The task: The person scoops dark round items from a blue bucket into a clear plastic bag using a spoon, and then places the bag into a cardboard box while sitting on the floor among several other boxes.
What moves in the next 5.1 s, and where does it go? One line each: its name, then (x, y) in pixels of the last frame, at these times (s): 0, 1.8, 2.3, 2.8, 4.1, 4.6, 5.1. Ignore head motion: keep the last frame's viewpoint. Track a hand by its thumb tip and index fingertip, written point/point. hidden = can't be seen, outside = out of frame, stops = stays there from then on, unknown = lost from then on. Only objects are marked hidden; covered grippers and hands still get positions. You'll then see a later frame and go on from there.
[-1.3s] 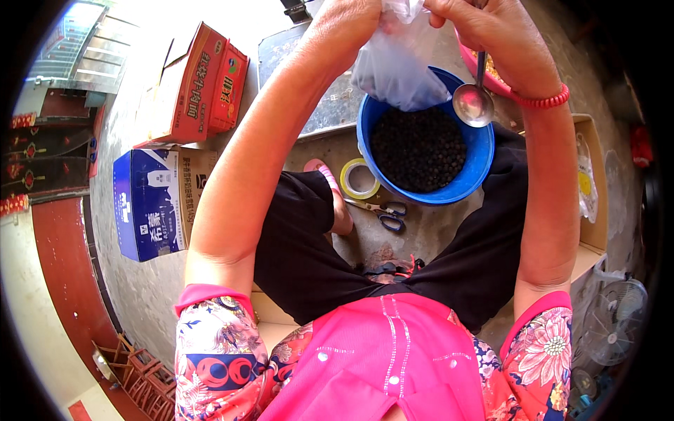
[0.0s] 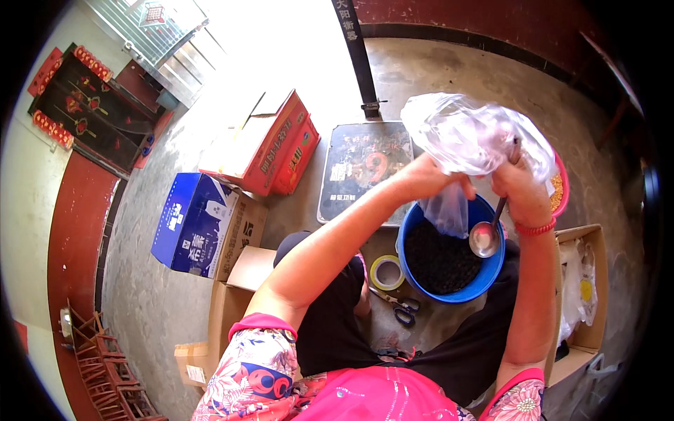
metal spoon: (495, 219) (506, 196) (505, 203) (504, 210) (488, 201) (584, 251) hidden
clear plastic bag: (463, 147) (288, 323) (302, 333) hidden hidden hidden hidden
left hand: (472, 176)/(477, 177) (293, 314)/(291, 310) (297, 339)/(294, 335) (318, 325)/(314, 314) (266, 270)/(267, 274) (303, 216)/(314, 215) (281, 218)/(292, 218)
right hand: (487, 155)/(483, 139) (491, 136)/(479, 127) unknown

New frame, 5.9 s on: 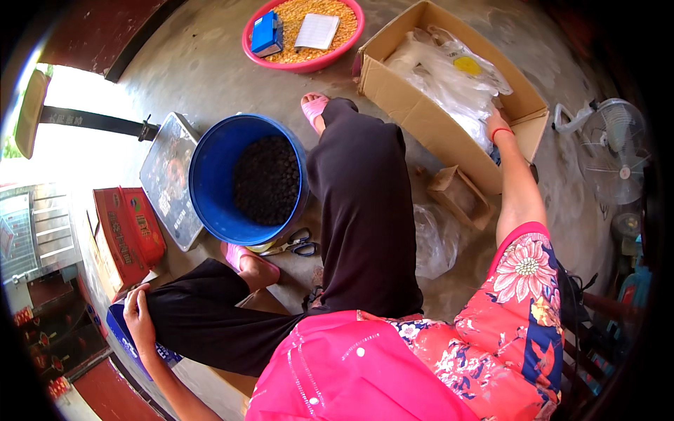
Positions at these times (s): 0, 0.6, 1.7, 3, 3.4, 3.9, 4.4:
metal spoon: hidden (543, 138) (224, 159) (303, 125) (276, 130) (162, 145) (184, 96)
clear plastic bag: (465, 74) (468, 62) (173, 149) (170, 172) (190, 168) (211, 200) (202, 131)
left hand: (141, 290)/(146, 286) (155, 270)/(156, 263) (183, 161)/(174, 147) (92, 202)/(94, 192) (87, 217)/(93, 196) (116, 199)/(128, 184) (116, 192)/(106, 170)
right hand: (493, 121)/(495, 110) (518, 89)/(516, 94) (212, 222)/(205, 214) (241, 132)/(244, 130) (209, 120)/(216, 117) (147, 167)/(157, 169) (177, 117)/(178, 103)

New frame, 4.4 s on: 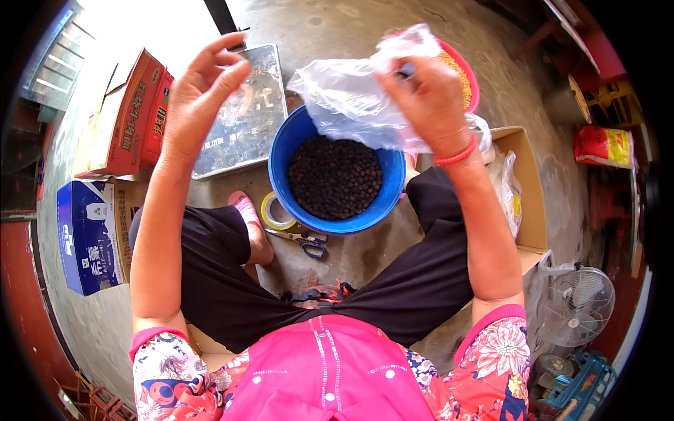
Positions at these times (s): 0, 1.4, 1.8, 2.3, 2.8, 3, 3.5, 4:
metal spoon: (406, 74) (367, 108) (367, 105) (362, 135) (430, 93) (382, 116) (331, 143) (329, 160)
clear plastic bag: (358, 100) (327, 166) (329, 167) (319, 145) (334, 237) (341, 248) (340, 251) (340, 259)
left hand: (247, 68)/(241, 37) (281, 85)/(303, 97) (315, 121)/(314, 78) (267, 99)/(276, 92) (314, 229)/(334, 218) (304, 229)/(326, 232) (337, 255)/(325, 265) (340, 273)/(328, 280)
right hand: (381, 78)/(391, 70) (341, 116)/(337, 95) (351, 116)/(343, 106) (380, 151)/(362, 117) (440, 43)/(426, 57) (381, 87)/(388, 99) (330, 150)/(336, 142) (326, 166)/(328, 157)

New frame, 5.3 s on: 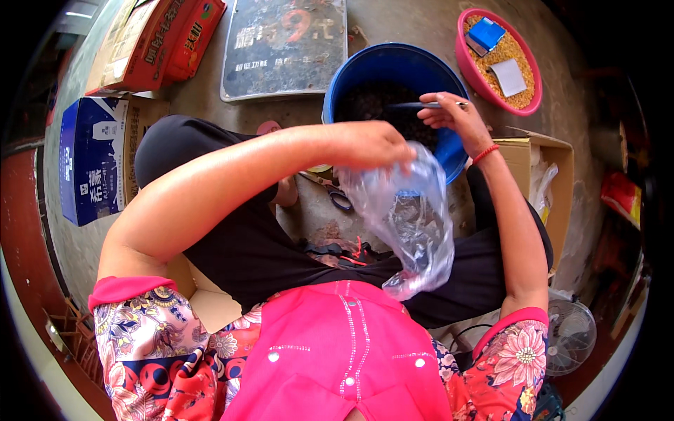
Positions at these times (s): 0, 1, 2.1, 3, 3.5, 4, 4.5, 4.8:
metal spoon: (413, 105) (423, 104) (411, 104) (421, 105) (407, 101) (437, 69) (424, 104) (433, 103)
clear plastic bag: (406, 216) (382, 108) (413, 168) (413, 166) (419, 164) (402, 125) (381, 107) (385, 114)
left hand: (417, 156)/(400, 171) (367, 58)/(355, 64) (402, 196)/(388, 198) (405, 193)/(379, 194) (405, 176)/(386, 175) (384, 101)/(370, 102) (363, 67)/(356, 74) (368, 74)/(360, 77)
right hand: (440, 95)/(424, 100) (462, 131)/(446, 115) (422, 122)/(420, 109) (409, 98)/(408, 102) (417, 87)/(407, 95) (496, 71)/(470, 69) (464, 119)/(449, 110) (476, 125)/(461, 113)

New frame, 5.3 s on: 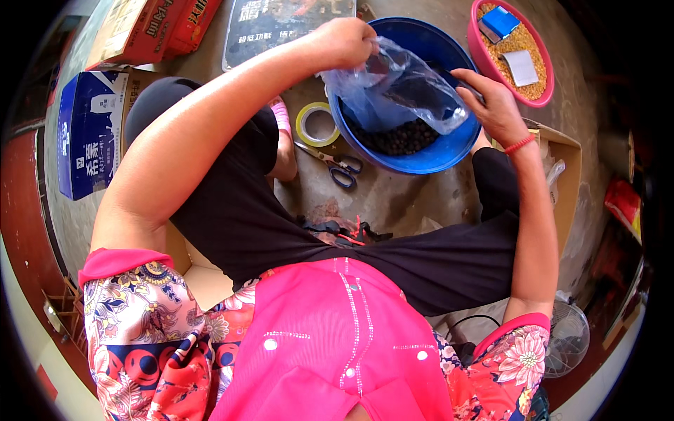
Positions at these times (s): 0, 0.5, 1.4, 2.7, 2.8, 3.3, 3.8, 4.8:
metal spoon: (463, 86) (451, 99) (449, 102) (458, 58) (466, 63) (487, 59) (472, 61) (467, 78)
clear plastic bag: (392, 89) (376, 62) (376, 73) (384, 73) (388, 75) (401, 66) (410, 46) (414, 69)
left hand: (375, 50)/(372, 51) outside/(368, 7) (399, 12)/(390, 22) (414, 13)/(404, 30) (416, 13)/(406, 29) (407, 18)/(388, 25) outside (409, 41)/(407, 54)
right hand: (460, 90)/(456, 73) (447, 101)/(446, 93) (454, 93)/(450, 102) (488, 31)/(474, 48) (468, 36)/(465, 55) (525, 38)/(516, 49) (484, 59)/(487, 59) (501, 48)/(496, 63)

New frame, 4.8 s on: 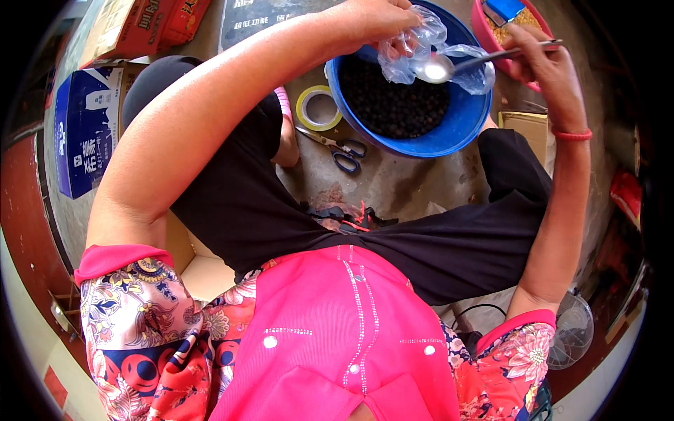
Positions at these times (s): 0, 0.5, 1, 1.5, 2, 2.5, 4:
metal spoon: (479, 61) (502, 66) (426, 92) (422, 94) (440, 105) (435, 105) (412, 84)
left hand: (418, 21)/(415, 34) (426, 27)/(431, 35) (424, 13)/(432, 24) (433, 16)/(435, 28) (431, 18)/(434, 31) (427, 18)/(433, 29) (427, 17)/(423, 33)
right hand: (516, 32)/(510, 47) (546, 36)/(539, 51) (432, 96)/(430, 92) (425, 99)/(426, 92) (427, 110)/(426, 106) (462, 80)/(454, 95) (429, 88)/(425, 82)

